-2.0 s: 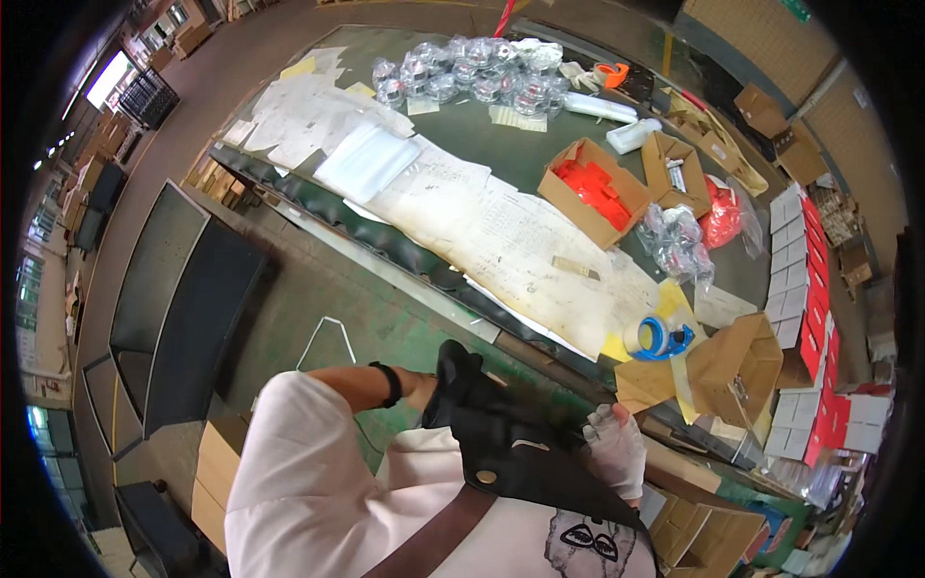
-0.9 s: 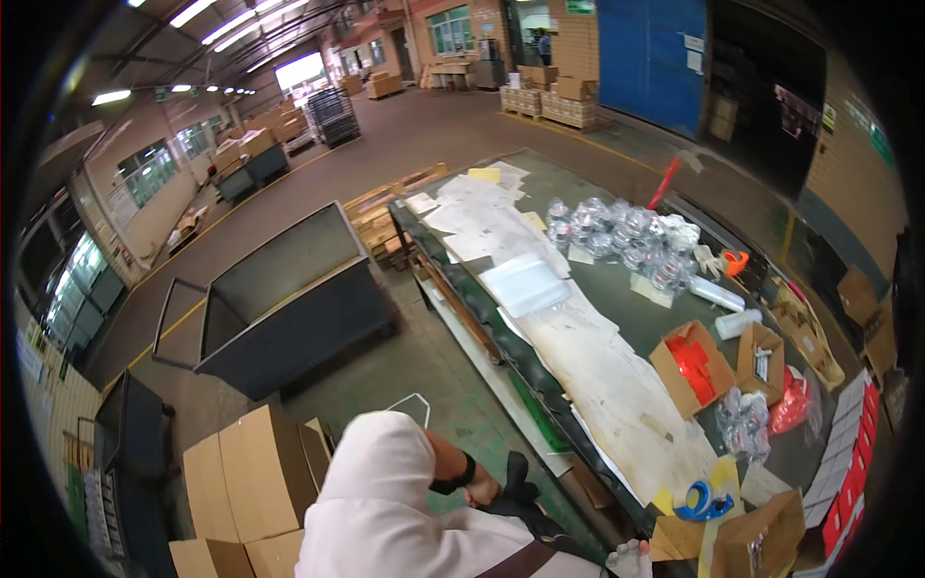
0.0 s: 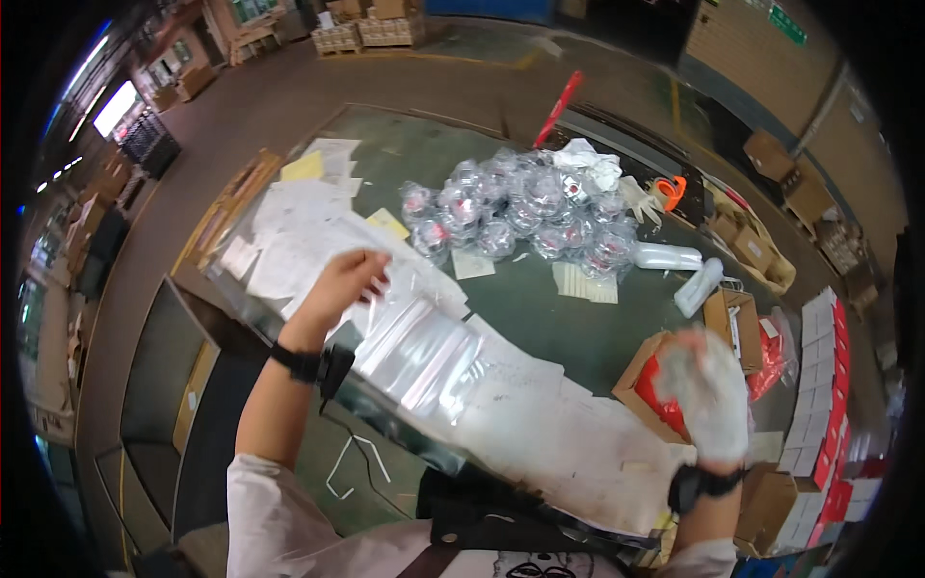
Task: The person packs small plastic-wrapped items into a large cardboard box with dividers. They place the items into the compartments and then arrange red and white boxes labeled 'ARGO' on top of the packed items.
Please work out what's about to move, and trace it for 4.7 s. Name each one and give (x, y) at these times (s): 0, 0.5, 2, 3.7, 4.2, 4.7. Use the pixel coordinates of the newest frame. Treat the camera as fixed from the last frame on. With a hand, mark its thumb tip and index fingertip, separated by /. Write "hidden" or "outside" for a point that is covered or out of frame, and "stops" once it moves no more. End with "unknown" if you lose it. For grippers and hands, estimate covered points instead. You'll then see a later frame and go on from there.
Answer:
pair of plastic-wrapped metal parts: hidden (491, 224) hidden hidden outside outside
pair of plastic-wrapped metal parts: hidden (437, 228) (627, 355) outside outside outside
left hand: (386, 262)/(392, 265) (465, 263)/(439, 229) (602, 370)/(595, 336) outside outside outside
right hand: (700, 355)/(681, 344) (483, 239)/(500, 231) unknown

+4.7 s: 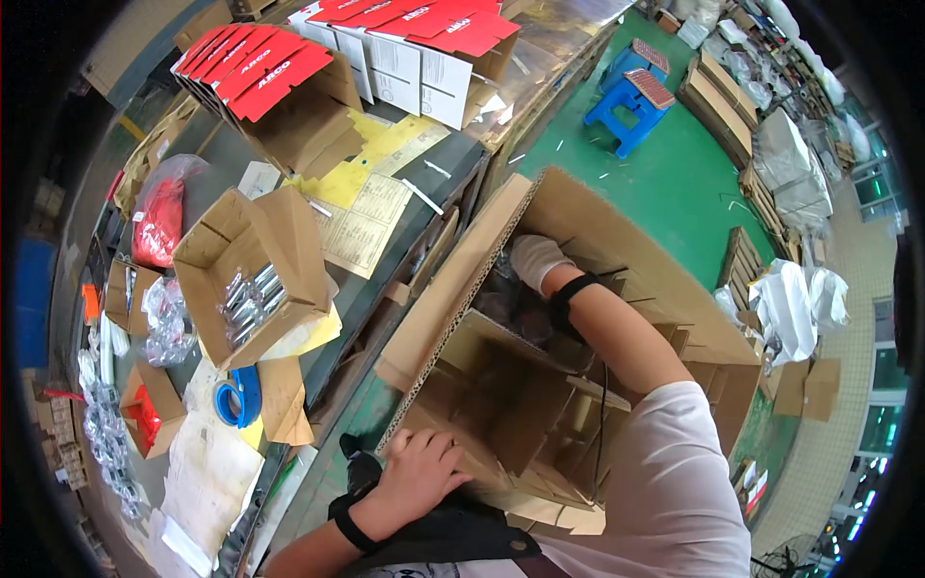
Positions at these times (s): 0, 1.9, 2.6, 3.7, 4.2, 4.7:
pair of plastic-wrapped metal parts: (506, 269) hidden hidden hidden (535, 281) (535, 281)
pair of plastic-wrapped metal parts: hidden hidden hidden (112, 486) (597, 486) (568, 309)
pair of plastic-wrapped metal parts: hidden hidden (146, 495) (131, 531) (161, 476) (328, 504)
left hand: (466, 478)/(462, 449) (181, 489)/(182, 486) (156, 488)/(143, 486) (137, 542)/(140, 534) (176, 515)/(163, 492) (315, 536)/(316, 503)
right hand: (522, 255)/(520, 254) (302, 561)/(294, 521) (94, 462)/(90, 453) (112, 497)/(104, 479) (556, 553)/(580, 509) (547, 344)/(551, 346)

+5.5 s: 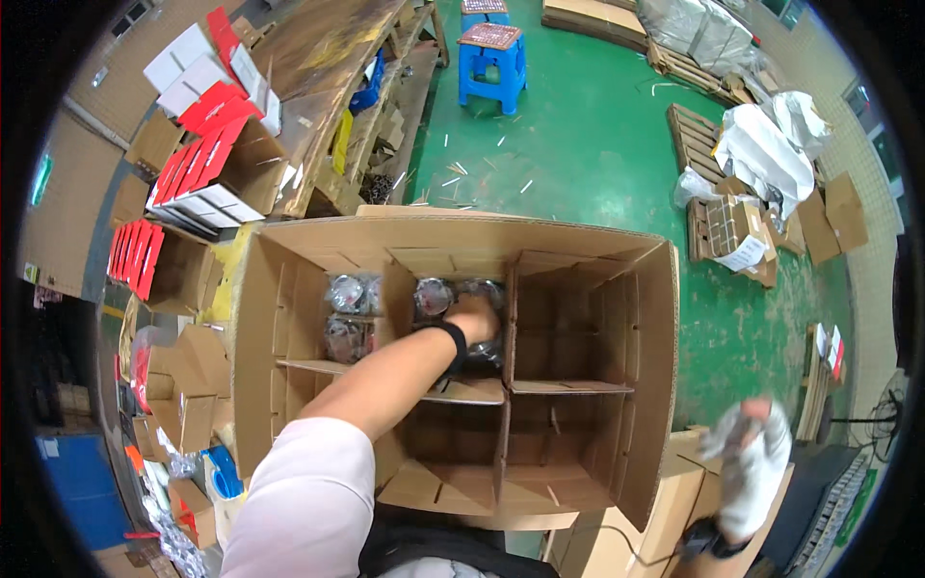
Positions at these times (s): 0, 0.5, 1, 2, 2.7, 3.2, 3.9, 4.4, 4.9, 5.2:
pair of plastic-wrapped metal parts: hidden hidden hidden hidden hidden hidden hidden (189, 562) (208, 570) (199, 573)
left hand: (488, 324)/(481, 312) (490, 369)/(485, 344) (291, 561)/(308, 545) outside outside (236, 546)/(229, 531) outside outside outside/(210, 576) outside
right hand: (752, 436)/(744, 404) (713, 509)/(721, 489) (476, 325)/(479, 322) (208, 478)/(215, 467) (557, 576)/(560, 573) (494, 465)/(500, 458) (304, 546)/(305, 541) (193, 566)/(191, 562) (212, 571)/(201, 567) (206, 576)/(196, 569)

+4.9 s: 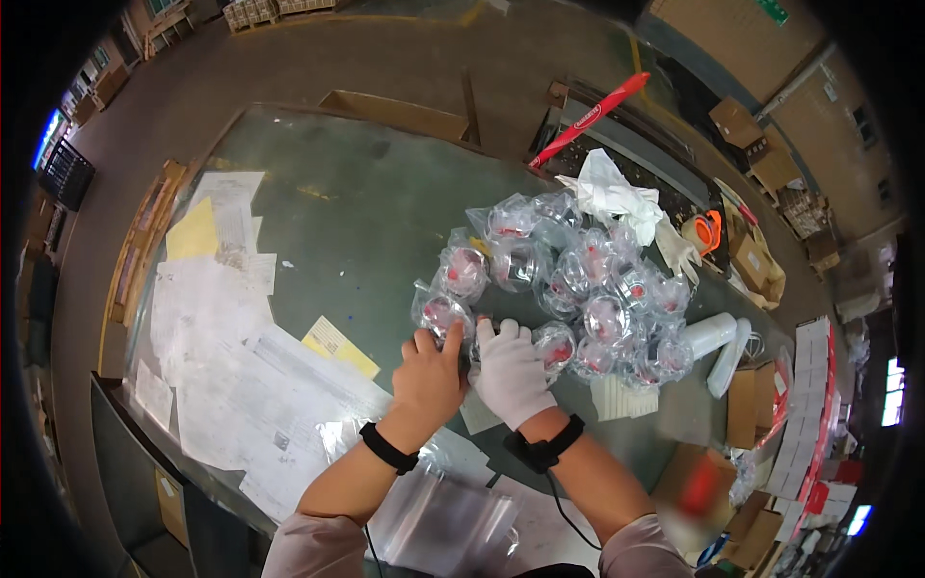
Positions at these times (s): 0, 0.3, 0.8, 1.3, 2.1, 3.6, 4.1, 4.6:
pair of plastic-wrapped metal parts: (484, 347) (461, 295) (538, 461) hidden outside hidden hidden hidden
pair of plastic-wrapped metal parts: (441, 319) (415, 351) (397, 335) (593, 552) outside hidden hidden hidden
left hand: (461, 373)/(455, 332) (419, 394)/(416, 368) (366, 340)/(363, 322) outside/(639, 571) outside unknown
right hand: (483, 364)/(489, 320) (466, 336)/(475, 292) (536, 493)/(537, 449) unknown

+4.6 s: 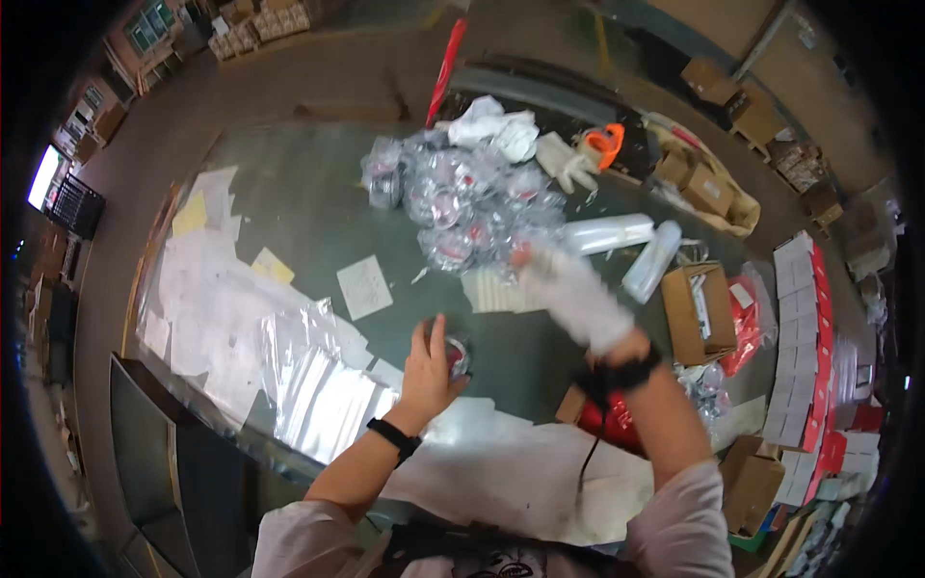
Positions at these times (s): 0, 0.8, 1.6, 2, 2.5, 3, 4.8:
pair of plastic-wrapped metal parts: (454, 357) (444, 356) (457, 293) (434, 291) (441, 354) (460, 395) (642, 557)
pair of plastic-wrapped metal parts: hidden (523, 278) (515, 276) (592, 411) (558, 483) (622, 551) outside
left hand: (464, 376)/(436, 320) (454, 387)/(435, 355) (472, 311)/(459, 278) (436, 319)/(433, 299) (441, 385)/(436, 366) (454, 408)/(456, 395) (620, 574)/(632, 566)
right hand: (530, 285)/(524, 264) (539, 305)/(541, 264) (513, 308)/(530, 280) (583, 415)/(573, 394) (544, 506)/(555, 482) (612, 547)/(610, 525) outside

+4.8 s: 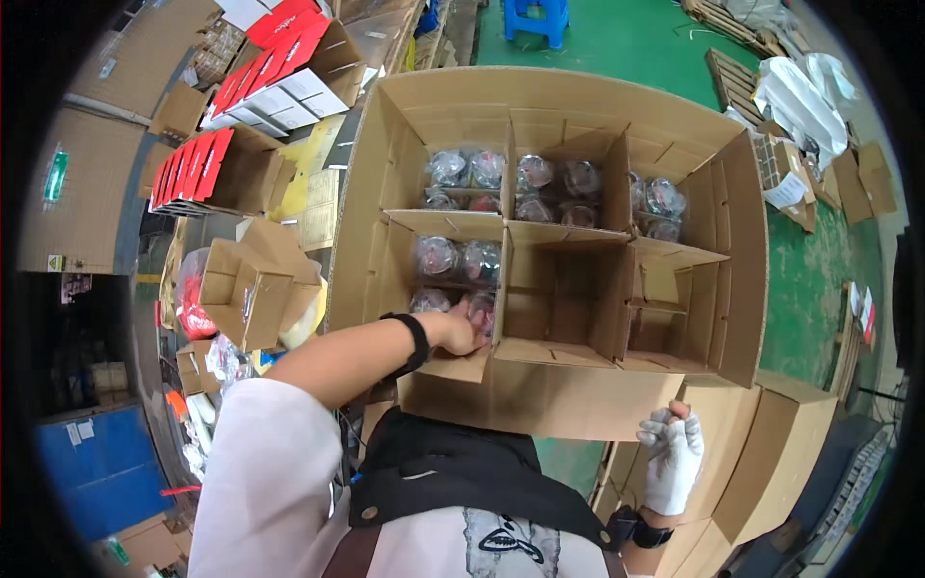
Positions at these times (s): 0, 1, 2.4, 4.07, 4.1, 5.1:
pair of plastic-wrapped metal parts: hidden hidden (229, 467) (256, 469) (271, 464) (541, 290)
pair of plastic-wrapped metal parts: hidden hidden (235, 500) (247, 506) (249, 504) (326, 410)
left hand: (477, 342)/(483, 308) (439, 315)/(440, 311) (249, 530)/(252, 523) (240, 512)/(243, 502) (241, 510)/(243, 499) (324, 457)/(318, 402)
right hand: (674, 420)/(672, 406) (618, 412)/(616, 396) (228, 482)/(214, 469) (232, 489)/(232, 475) (240, 484)/(239, 467) (523, 315)/(541, 297)

